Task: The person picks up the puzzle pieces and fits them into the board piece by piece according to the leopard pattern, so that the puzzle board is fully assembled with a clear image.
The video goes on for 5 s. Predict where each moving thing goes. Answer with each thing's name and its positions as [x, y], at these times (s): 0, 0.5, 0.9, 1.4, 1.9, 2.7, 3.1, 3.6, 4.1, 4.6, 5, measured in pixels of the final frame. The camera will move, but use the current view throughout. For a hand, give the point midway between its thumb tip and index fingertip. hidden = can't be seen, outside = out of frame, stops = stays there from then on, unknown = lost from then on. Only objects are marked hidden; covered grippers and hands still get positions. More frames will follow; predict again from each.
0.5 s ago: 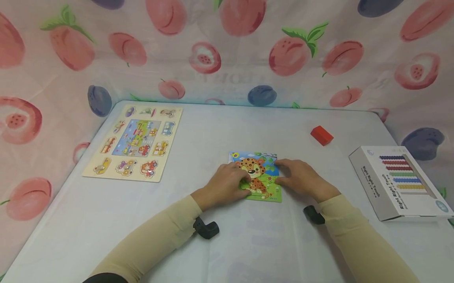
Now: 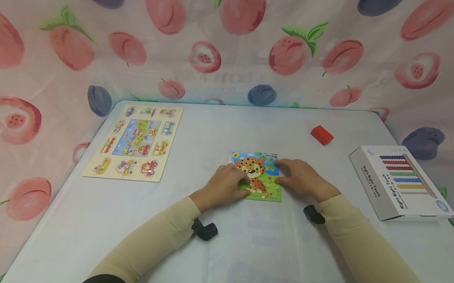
green jigsaw puzzle piece: [244, 186] [238, 184] [224, 186] [220, 188] [220, 188] [221, 188] [220, 188] [219, 188] [217, 186] [232, 185] [246, 185]
left hand: [251, 190] [246, 186] [231, 187] [221, 188] [221, 188] [221, 188] [220, 188] [220, 188] [219, 186] [233, 184] [248, 185]

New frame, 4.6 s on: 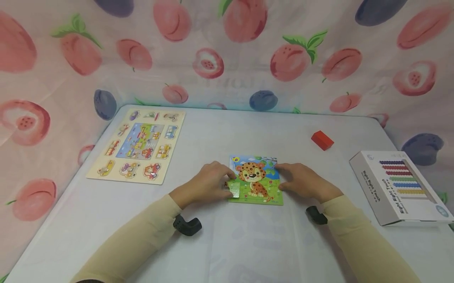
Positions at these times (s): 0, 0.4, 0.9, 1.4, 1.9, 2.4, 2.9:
green jigsaw puzzle piece: [233, 188] [247, 188] [257, 190] [266, 190] [271, 190] stops
left hand: [235, 187] [249, 188] [260, 190] [268, 190] [273, 189] stops

